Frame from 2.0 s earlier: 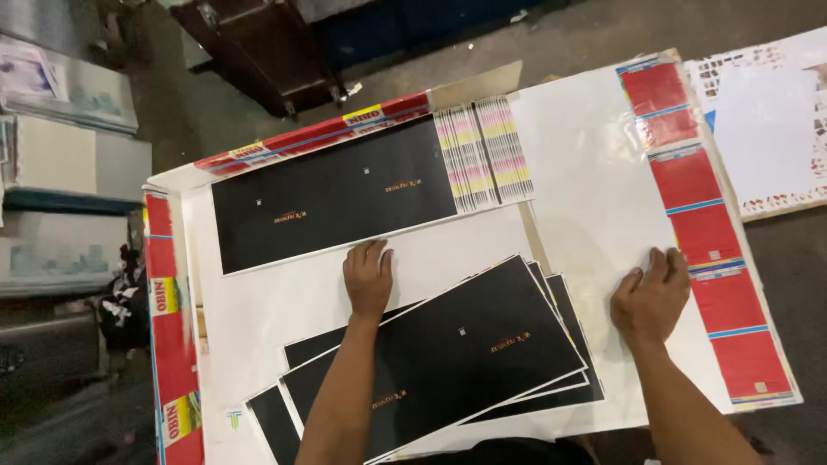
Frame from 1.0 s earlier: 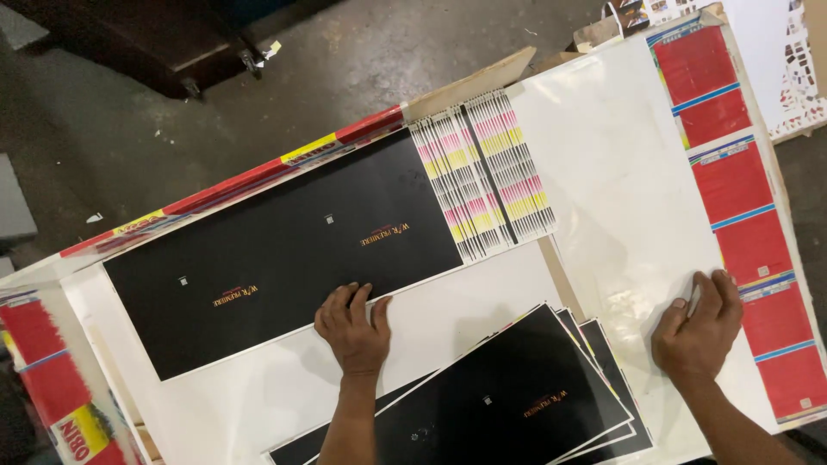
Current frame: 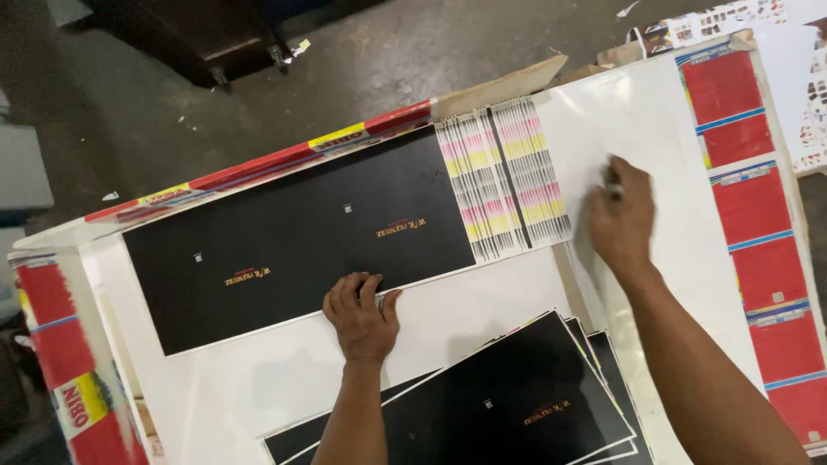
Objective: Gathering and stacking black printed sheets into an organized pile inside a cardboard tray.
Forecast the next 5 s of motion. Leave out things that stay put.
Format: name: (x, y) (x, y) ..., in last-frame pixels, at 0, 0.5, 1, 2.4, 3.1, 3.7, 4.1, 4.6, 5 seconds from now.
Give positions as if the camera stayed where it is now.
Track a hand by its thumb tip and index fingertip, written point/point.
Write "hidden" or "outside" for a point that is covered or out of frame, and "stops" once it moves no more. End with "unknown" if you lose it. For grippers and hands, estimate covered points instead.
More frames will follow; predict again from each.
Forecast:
right hand: (592, 189)/(611, 158) (519, 116)/(538, 101) (510, 108)/(522, 101) (535, 99)/(525, 93) (536, 98)/(526, 94) (532, 107)/(524, 101) (546, 137)/(536, 138) (528, 279)/(544, 236) (474, 270)/(488, 247)

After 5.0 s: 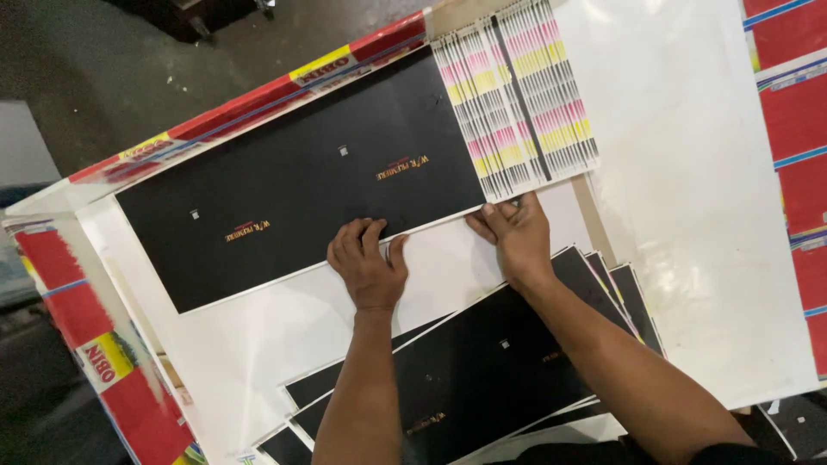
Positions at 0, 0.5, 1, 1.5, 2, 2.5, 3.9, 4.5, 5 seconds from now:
fanned stack of black printed sheets: (355, 165) (340, 166) (365, 177) (369, 186) (367, 165) (357, 168) (386, 159) (380, 154) (365, 185)
left hand: (407, 233)/(384, 223) (360, 256)/(385, 258) (234, 284)/(246, 281) (250, 297)/(263, 304) (248, 274)/(249, 279) (249, 266)/(251, 267) unknown
right hand: (490, 209)/(504, 184) (482, 188)/(498, 167) (488, 216)/(495, 207) (489, 214)/(507, 202) (494, 204)/(507, 193) (484, 202)/(489, 189) (455, 239)/(444, 213) (447, 233)/(441, 214) (560, 223)/(562, 198)

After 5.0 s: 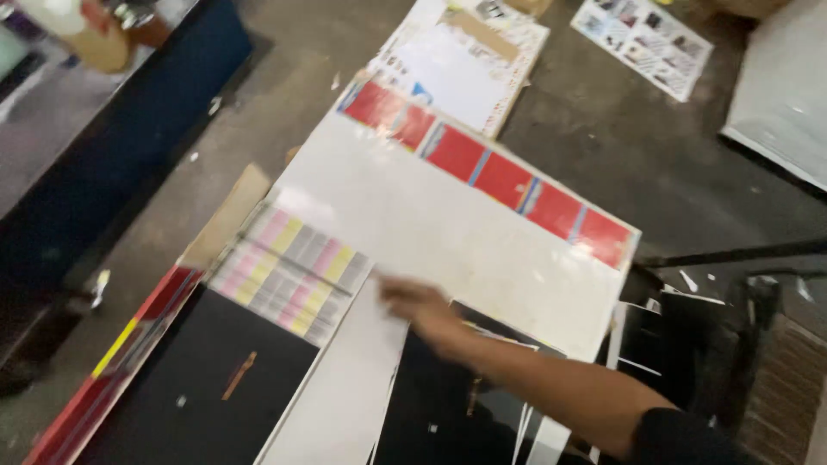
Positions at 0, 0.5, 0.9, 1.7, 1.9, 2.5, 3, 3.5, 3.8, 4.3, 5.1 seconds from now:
left hand: (269, 418)/(265, 421) (258, 463)/outside (265, 458)/(225, 462) (275, 452)/(217, 464) (277, 452)/(217, 464) outside outside outside outside outside outside
right hand: (391, 308)/(384, 288) (501, 228)/(507, 206) (506, 225)/(508, 196) (509, 222)/(506, 194) (511, 225)/(511, 197) (512, 229)/(517, 201) (515, 225)/(521, 197) (518, 224)/(522, 197) (514, 224)/(518, 197) (510, 224)/(511, 196) (521, 220)/(518, 187)

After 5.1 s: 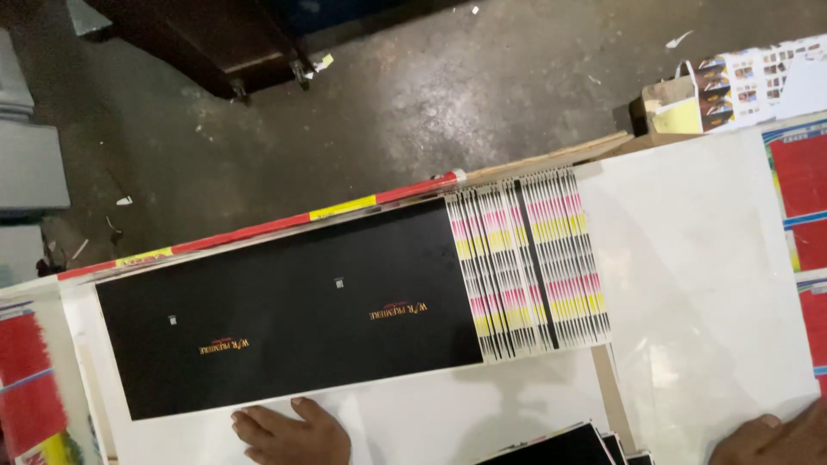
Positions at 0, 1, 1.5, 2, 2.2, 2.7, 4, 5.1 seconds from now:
fanned stack of black printed sheets: (351, 300) (351, 300) (351, 300) (351, 300) (351, 300) (351, 300) (350, 290) (351, 279)
left hand: (294, 390)/(244, 397) (296, 374)/(249, 385) stops
right hand: (772, 419)/outside (625, 419)/(644, 389) (522, 386)/(534, 352) (523, 384)/(536, 350) (525, 381)/(534, 350) (523, 374)/(532, 349) (536, 348)/(524, 343) (495, 390)/(515, 361)

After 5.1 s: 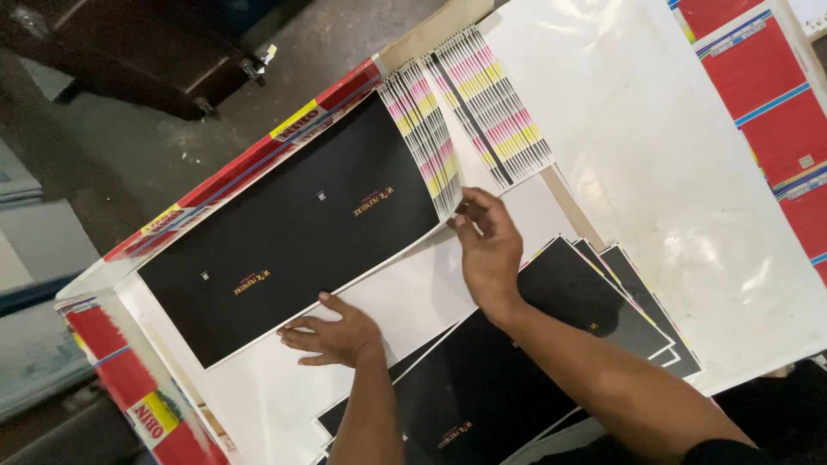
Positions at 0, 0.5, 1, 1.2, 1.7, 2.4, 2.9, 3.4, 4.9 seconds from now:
fanned stack of black printed sheets: (337, 211) (332, 209) (328, 210) (328, 211) (322, 215) (321, 208) (312, 222) (292, 246) (319, 225)
black printed sheet with white back: hidden hidden hidden hidden hidden hidden (408, 216) (404, 220) (823, 139)
left hand: (320, 295)/(288, 320) (316, 297)/(284, 323) (316, 298)/(288, 322) (317, 298)/(288, 323) (312, 306)/(284, 330) (389, 259)/(359, 234) (355, 254)/(358, 243) (336, 218)/(335, 203) (398, 250)/(389, 241)
right hand: (459, 219)/(464, 187) (459, 204)/(483, 172) (445, 195)/(476, 162) (444, 197)/(491, 155) (435, 203)/(501, 159) (421, 186)/(472, 152) (430, 203)/(463, 186) (474, 244)/(474, 240) (810, 381)/(799, 358)

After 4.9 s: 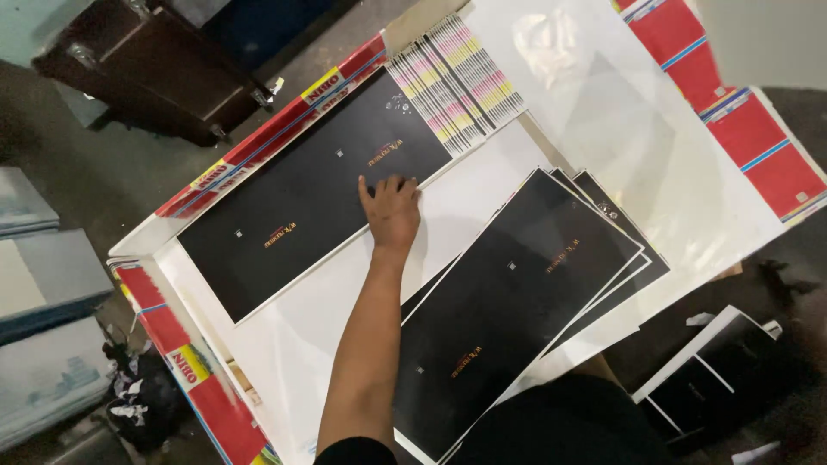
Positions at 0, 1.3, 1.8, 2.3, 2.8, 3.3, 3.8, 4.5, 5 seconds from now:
fanned stack of black printed sheets: (354, 167) (383, 146) stops
black printed sheet with white back: (769, 45) (533, 208) (539, 195) (512, 183) (465, 199) (355, 187) (335, 172) (339, 170) (338, 166)
left hand: (422, 194)/(414, 186) (428, 300)/(417, 284) (416, 290)/(404, 274) (381, 273)/(372, 264) (328, 280)/(314, 275) (310, 286)/(301, 290) (314, 265)/(326, 268) (307, 256)/(315, 257) (307, 256)/(314, 257)
right hand: (785, 250)/(776, 240) (648, 199)/(677, 194) (651, 191)/(652, 192) (628, 195)/(630, 197) (575, 212)/(581, 215) (446, 209)/(449, 210) (420, 192)/(419, 195) (426, 190)/(426, 192) (427, 183)/(429, 189)

